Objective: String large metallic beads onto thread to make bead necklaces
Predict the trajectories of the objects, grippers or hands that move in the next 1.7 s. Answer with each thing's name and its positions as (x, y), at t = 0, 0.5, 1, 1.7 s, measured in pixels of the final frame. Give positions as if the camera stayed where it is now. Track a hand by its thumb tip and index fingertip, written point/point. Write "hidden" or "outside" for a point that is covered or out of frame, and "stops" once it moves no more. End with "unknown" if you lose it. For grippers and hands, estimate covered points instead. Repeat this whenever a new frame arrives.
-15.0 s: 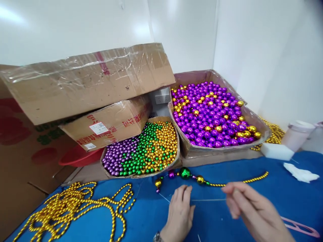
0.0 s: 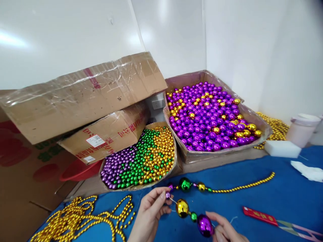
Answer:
long beading needle: hidden (185, 212) (186, 215) (281, 170)
large purple bead: hidden (207, 218) (199, 207) hidden
large gold bead: hidden (195, 214) (203, 218) (181, 208)
small purple bead: (168, 196) (190, 213) (208, 215) (188, 207)
left hand: (166, 193)/(170, 190) (183, 205)/(184, 210) (199, 210)/(196, 189) (173, 211)/(178, 199)

